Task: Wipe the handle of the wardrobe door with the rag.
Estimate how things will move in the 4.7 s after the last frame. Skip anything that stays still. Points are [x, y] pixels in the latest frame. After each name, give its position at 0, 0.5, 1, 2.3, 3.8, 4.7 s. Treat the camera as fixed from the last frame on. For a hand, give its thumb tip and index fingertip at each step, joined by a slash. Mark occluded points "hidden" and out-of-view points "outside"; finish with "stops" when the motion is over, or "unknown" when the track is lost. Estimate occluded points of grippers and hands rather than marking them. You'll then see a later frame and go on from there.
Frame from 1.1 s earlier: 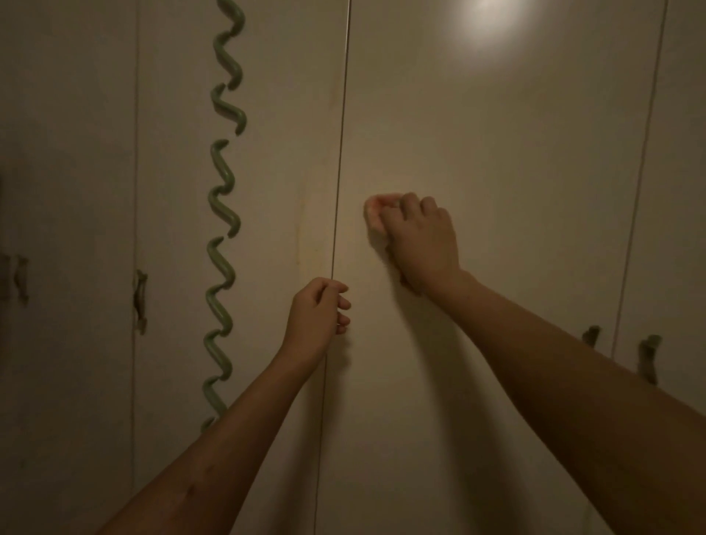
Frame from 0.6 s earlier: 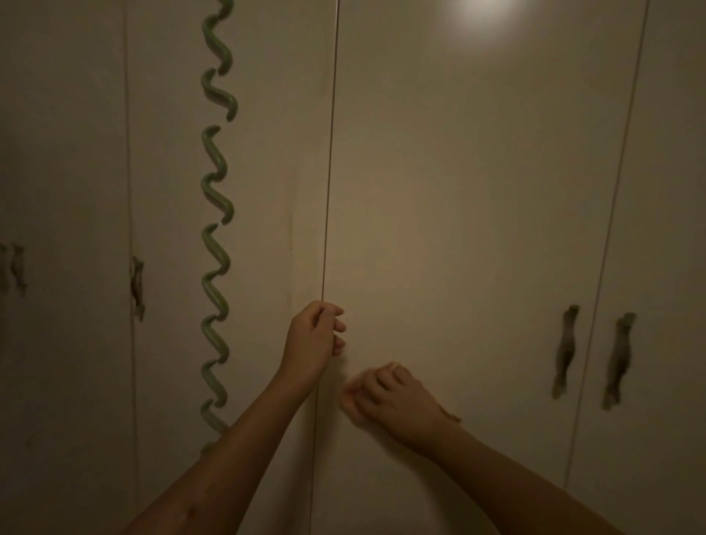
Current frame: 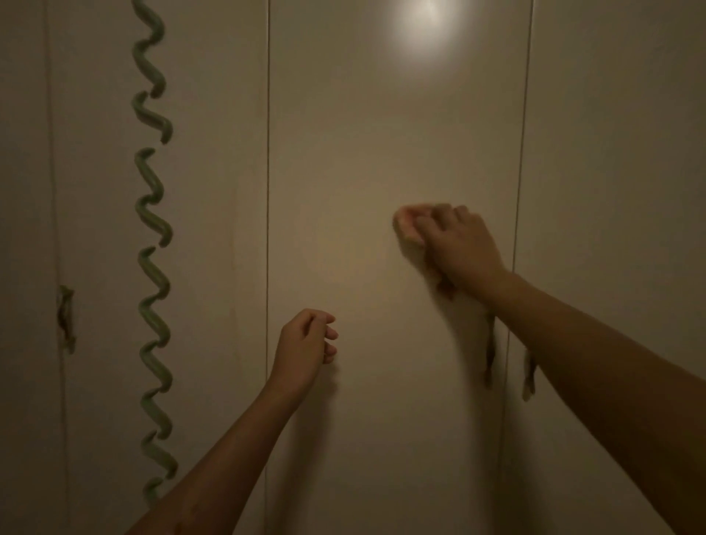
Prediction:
pink rag: [415, 229] [391, 318] [401, 341] [547, 406] [449, 253] outside
left hand: [320, 318]/[335, 322] [337, 324]/[351, 329] [356, 325]/[371, 330] [474, 325]/[488, 333] [423, 329]/[441, 334] [533, 336]/[549, 347]
right hand: [436, 261]/[425, 227] [412, 335]/[399, 301] [433, 364]/[407, 334] [543, 429]/[545, 392] [459, 267]/[455, 238] outside

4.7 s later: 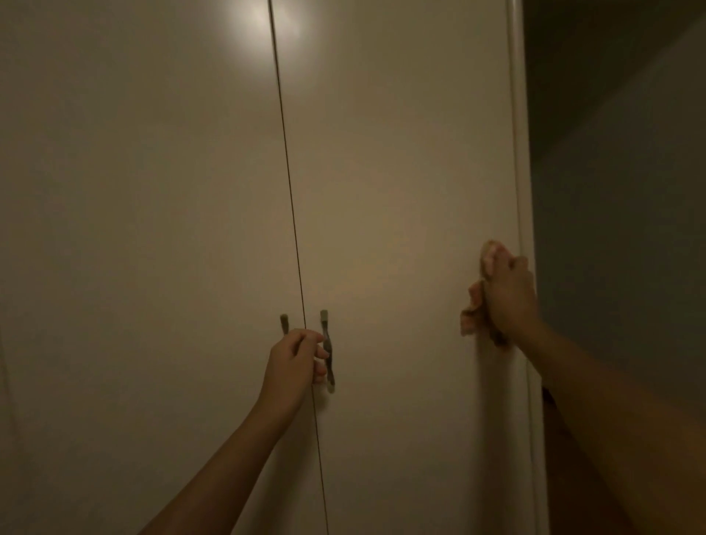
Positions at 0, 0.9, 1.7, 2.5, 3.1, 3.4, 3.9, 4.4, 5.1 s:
pink rag: [485, 289] [342, 397] [144, 467] [66, 524] [180, 311] [224, 430] [323, 497] [333, 494] [329, 505]
left hand: [312, 336]/[326, 343] [246, 363]/[262, 368] [54, 439]/[74, 439] outside/[2, 511] [68, 447]/[89, 444] [115, 440]/[137, 437] [197, 432]/[208, 436] [316, 472]/[312, 410] [297, 511]/[305, 460]
right hand: [479, 262]/[485, 267] [342, 422]/[343, 382] [156, 482]/[147, 449] outside [214, 352]/[194, 311] [254, 448]/[221, 418] [286, 469]/[297, 463] [298, 450]/[282, 438] [304, 479]/[300, 452]

